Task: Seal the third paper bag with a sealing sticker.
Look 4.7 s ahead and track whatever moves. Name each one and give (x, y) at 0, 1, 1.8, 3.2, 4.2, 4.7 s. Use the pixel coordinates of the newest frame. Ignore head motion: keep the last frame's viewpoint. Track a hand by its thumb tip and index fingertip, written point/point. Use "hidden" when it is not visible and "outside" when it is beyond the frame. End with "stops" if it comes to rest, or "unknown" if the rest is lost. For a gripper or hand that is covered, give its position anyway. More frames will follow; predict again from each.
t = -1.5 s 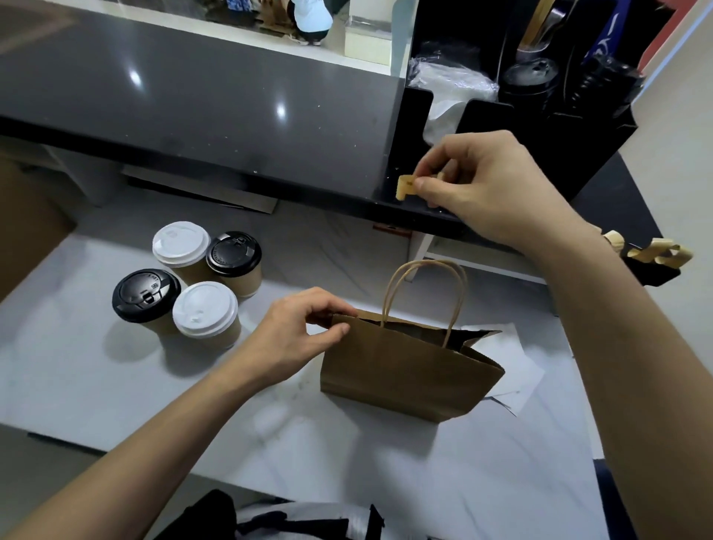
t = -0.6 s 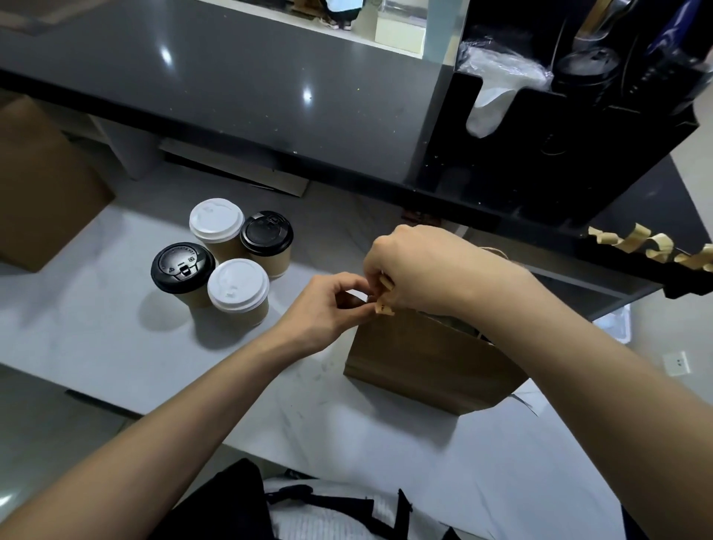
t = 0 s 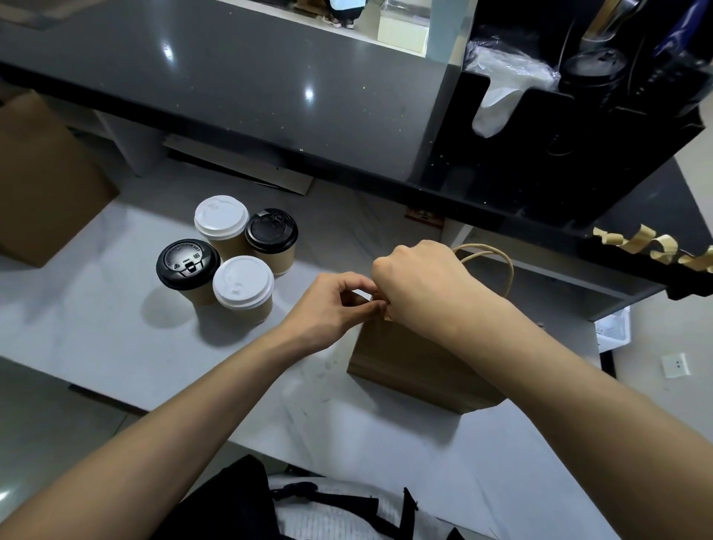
brown paper bag with handles: (418, 370) (415, 369) (428, 360) (437, 356) (433, 357) (430, 354)
left hand: (382, 303)/(386, 298) (386, 318)/(388, 302) (392, 323)/(383, 305) (395, 304)/(399, 300) (390, 311)/(397, 304) (389, 304)/(389, 307)
right hand: (377, 288)/(382, 281) (384, 281)/(382, 268) (403, 269)/(396, 262) (414, 235)/(428, 246) (485, 343)/(495, 308) (493, 346)/(495, 327)

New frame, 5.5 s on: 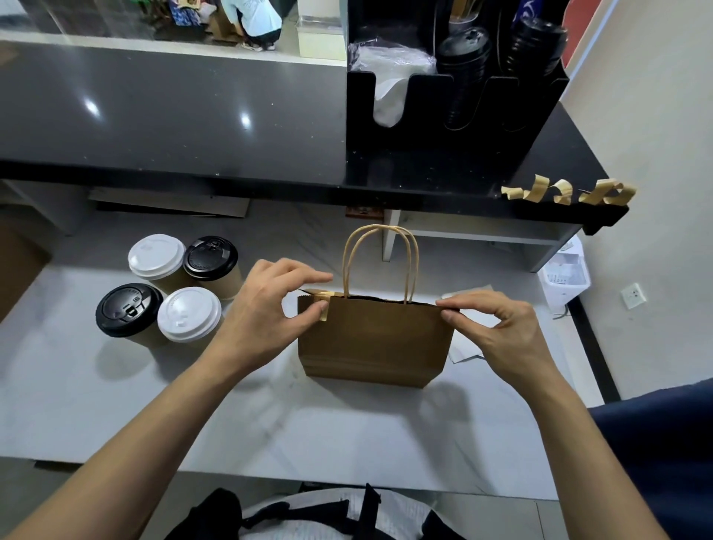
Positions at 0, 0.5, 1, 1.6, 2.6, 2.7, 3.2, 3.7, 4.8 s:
brown paper bag with handles: (373, 340) (411, 351) (413, 358) (414, 347) (419, 346) (419, 345) (419, 346) (418, 350) (416, 359)
tan sealing sticker: (513, 193) (513, 193) (513, 193) (513, 193) (511, 188) (513, 182) (476, 220) (467, 268) (450, 292)
left hand: (321, 300)/(327, 279) (396, 327)/(399, 311) (423, 313)/(424, 301) (422, 310)/(422, 303) (424, 311)/(426, 303) (424, 311)/(426, 303) (425, 306)/(424, 301) (424, 309)/(422, 302) (437, 321)/(420, 300)
right hand: (447, 316)/(443, 306) (446, 317)/(442, 306) (446, 315)/(441, 301) (497, 238)/(498, 233) (512, 185)/(515, 186) (513, 179)/(517, 180) (481, 219)/(488, 191) (475, 260)/(477, 256) (439, 304)/(437, 294)

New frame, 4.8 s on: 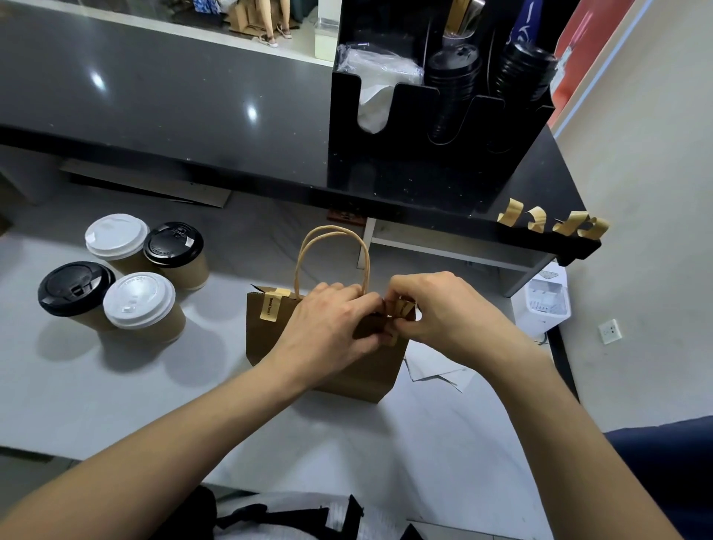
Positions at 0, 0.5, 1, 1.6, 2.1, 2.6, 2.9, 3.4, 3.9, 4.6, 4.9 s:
brown paper bag with handles: (362, 373) (362, 372) (363, 372) (362, 372) (361, 374) (361, 374) (359, 374) (325, 349) stops
tan sealing sticker: (271, 305) (271, 305) (271, 305) (271, 305) (271, 305) (271, 305) (271, 305) (279, 292) (273, 304) stops
tan sealing sticker: (403, 307) (395, 322) (394, 330) stops
left hand: (388, 336)/(375, 313) (385, 335)/(374, 314) (387, 336)/(376, 315) (386, 337)/(375, 317) (384, 336)/(374, 317) (385, 339)/(376, 314) (372, 339)/(375, 307) (278, 293)/(285, 279) (273, 317)/(286, 296) (273, 312)/(276, 311) (274, 311)/(278, 309)
right hand: (390, 319)/(389, 308) (397, 302)/(391, 302) (393, 310)/(386, 308) (397, 303)/(401, 303) (389, 326)/(393, 327) (390, 331)/(391, 325) (389, 342)/(393, 323) (388, 341)/(392, 321) (387, 340)/(391, 323) (387, 338)/(390, 326) (388, 338)/(387, 331)

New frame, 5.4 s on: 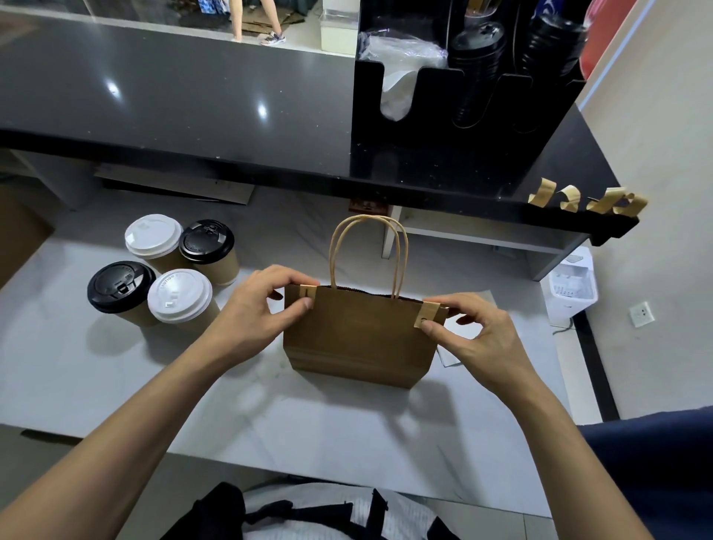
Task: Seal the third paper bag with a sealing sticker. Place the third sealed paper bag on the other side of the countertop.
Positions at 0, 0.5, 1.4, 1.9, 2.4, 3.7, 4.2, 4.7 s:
brown paper bag with handles: (359, 336) (361, 336) (366, 303) (288, 273) (16, 318) outside outside outside
tan sealing sticker: (308, 295) outside stops
tan sealing sticker: (427, 314) outside stops
left hand: (308, 302)/(315, 284) (303, 348)/(292, 301) (318, 346)/(284, 276) (235, 339)/(169, 249) outside outside outside outside
right hand: (426, 328)/(428, 305) (409, 374)/(431, 321) (405, 347)/(454, 287) (343, 304)/(395, 228) (106, 340)/(155, 230) outside outside outside

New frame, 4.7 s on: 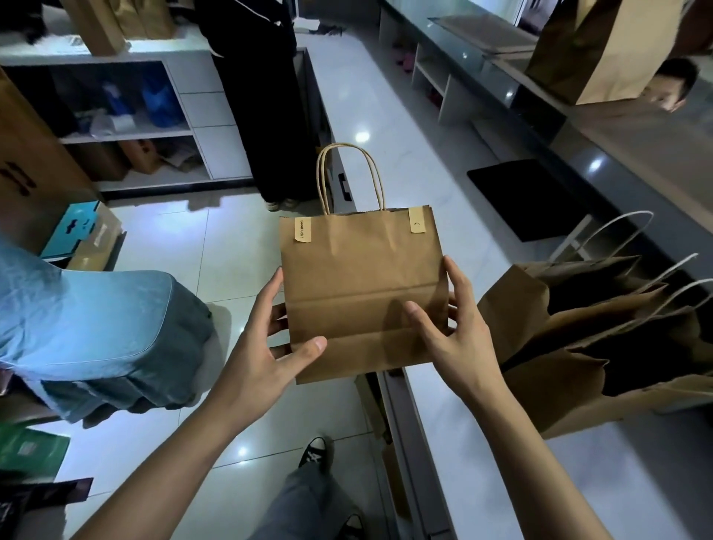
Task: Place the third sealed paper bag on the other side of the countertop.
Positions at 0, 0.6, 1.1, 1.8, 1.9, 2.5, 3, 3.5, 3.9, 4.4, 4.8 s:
brown paper bag with handles: (363, 294) (365, 179) (371, 139) (431, 92) (438, 87) (513, 61) (563, 62) (587, 67) (608, 58) (631, 49) (647, 48)
left hand: (328, 342)/(283, 268) (330, 207)/(305, 151) (339, 158)/(322, 106) (405, 116)/(388, 58) (414, 111)/(399, 52) (486, 87)/(483, 18) (535, 92)/(543, 24) (562, 102)/(576, 38) (585, 107)/(605, 49) (594, 103)/(626, 57) (605, 101)/(640, 59)
right hand: (410, 304)/(447, 255) (404, 184)/(439, 152) (414, 143)/(444, 120) (480, 83)/(505, 73) (490, 79)/(514, 69) (571, 64)/(598, 52) (626, 73)/(647, 63) (640, 75)/(669, 65) (633, 76)/(651, 68) (618, 75)/(653, 66) (626, 91)/(659, 72)

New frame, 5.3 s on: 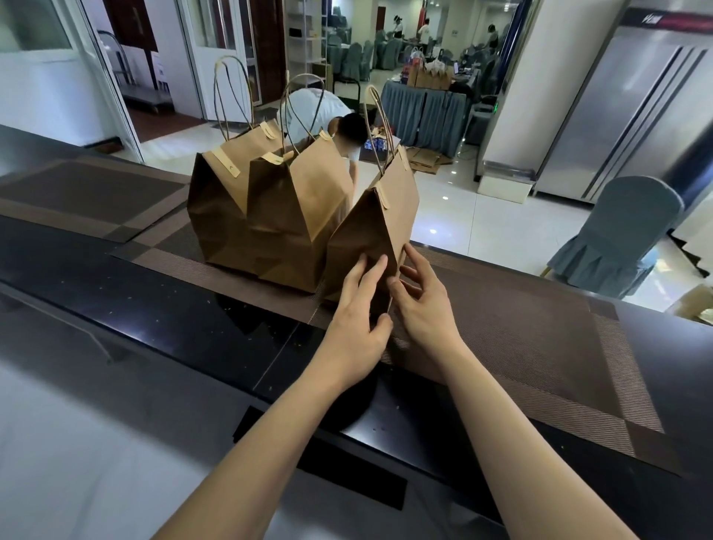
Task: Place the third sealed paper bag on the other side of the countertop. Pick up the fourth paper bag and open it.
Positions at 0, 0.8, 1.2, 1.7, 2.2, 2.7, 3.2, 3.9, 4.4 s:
brown paper bag with handles: (373, 226) (406, 328) stops
left hand: (384, 315)/(383, 256) (432, 355)/(436, 292) (526, 430)/(538, 358) outside outside outside outside outside outside
right hand: (392, 281)/(404, 247) (464, 302)/(473, 271) (584, 352)/(592, 312) outside outside unknown

